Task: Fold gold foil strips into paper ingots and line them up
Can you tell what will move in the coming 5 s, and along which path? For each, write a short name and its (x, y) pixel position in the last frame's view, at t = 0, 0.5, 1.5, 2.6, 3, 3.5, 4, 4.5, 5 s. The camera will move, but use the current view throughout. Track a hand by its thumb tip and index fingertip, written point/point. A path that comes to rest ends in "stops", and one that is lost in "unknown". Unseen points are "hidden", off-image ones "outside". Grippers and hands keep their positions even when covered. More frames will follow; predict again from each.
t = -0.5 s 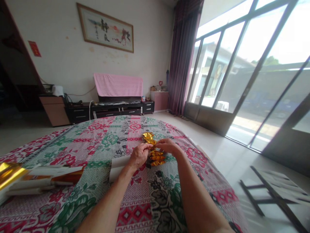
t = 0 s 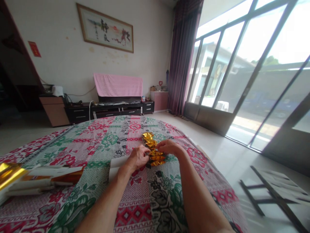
left hand: (148, 155)/(151, 152) (148, 154)/(153, 150) (150, 148)/(152, 147) (151, 150)/(153, 149) (151, 150)/(153, 149) (146, 147)/(150, 145) stops
right hand: (160, 151)/(156, 150) (158, 151)/(154, 150) (156, 146)/(158, 151) (157, 144)/(157, 146) stops

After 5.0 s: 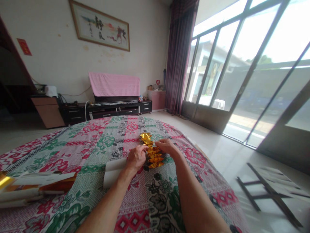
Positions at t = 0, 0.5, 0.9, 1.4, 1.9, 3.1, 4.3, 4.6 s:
left hand: (142, 151)/(149, 148) (140, 149)/(146, 144) (140, 151)/(146, 140) (142, 149)/(148, 142) (143, 150)/(150, 144) (142, 149)/(148, 144) (144, 147)/(149, 143) (145, 148)/(150, 145)
right hand: (156, 143)/(158, 148) (157, 140)/(156, 143) (155, 138)/(151, 141) stops

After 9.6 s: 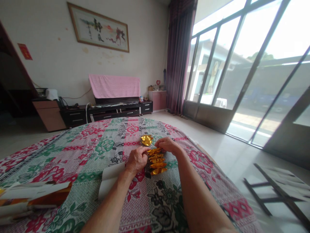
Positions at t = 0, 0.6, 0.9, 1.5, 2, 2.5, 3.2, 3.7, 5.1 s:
gold foil ingot: (147, 142) (147, 142) (147, 142) (147, 142) (148, 140) (149, 141) (152, 140) (153, 140) (152, 145)
left hand: (144, 154)/(151, 149) (142, 151)/(147, 147) (139, 148)/(139, 138) (143, 147)/(145, 139) (145, 145)/(145, 138) (146, 146)/(148, 138) (146, 148)/(150, 146) stops
right hand: (160, 146)/(155, 147) (161, 145)/(157, 145) (158, 141)/(155, 137) (156, 141)/(153, 137) (155, 142)/(151, 142) (156, 143)/(152, 142) (158, 141)/(158, 143) (159, 139)/(156, 139) (158, 142)/(156, 142)

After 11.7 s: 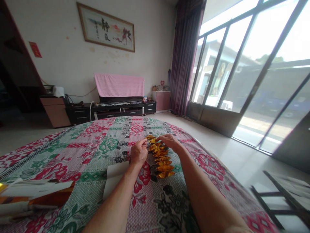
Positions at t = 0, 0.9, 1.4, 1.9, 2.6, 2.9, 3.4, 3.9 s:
left hand: (143, 147)/(147, 140) (144, 148)/(148, 141) (143, 147)/(148, 141) (144, 147)/(148, 141) (143, 147)/(148, 141) (143, 147)/(148, 141) (146, 148)/(152, 143) (146, 148)/(153, 144)

